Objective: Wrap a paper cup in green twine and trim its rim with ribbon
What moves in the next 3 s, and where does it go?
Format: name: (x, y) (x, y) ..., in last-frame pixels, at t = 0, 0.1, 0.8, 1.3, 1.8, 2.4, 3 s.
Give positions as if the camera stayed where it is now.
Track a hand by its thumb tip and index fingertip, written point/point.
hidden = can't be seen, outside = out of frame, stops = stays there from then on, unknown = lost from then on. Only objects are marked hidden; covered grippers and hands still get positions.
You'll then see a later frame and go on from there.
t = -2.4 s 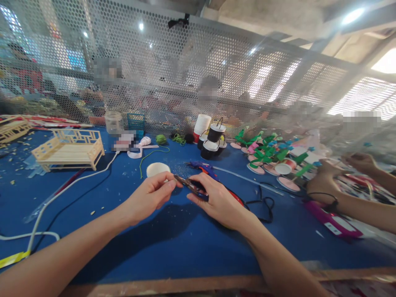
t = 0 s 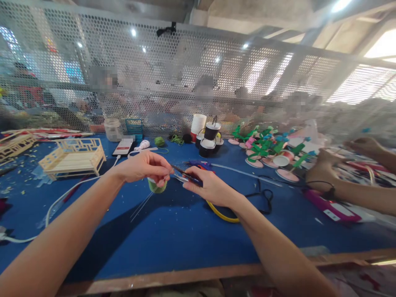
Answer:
thin silvery ribbon strip: (149, 197) (150, 198) (160, 196) (163, 182) (159, 205) (148, 198) (176, 175)
left hand: (171, 174)/(171, 176) (171, 175)/(170, 178) (172, 174)/(167, 174) (177, 168)/(174, 173) (179, 172)/(169, 175) (180, 164)/(174, 173) (178, 164)/(179, 172)

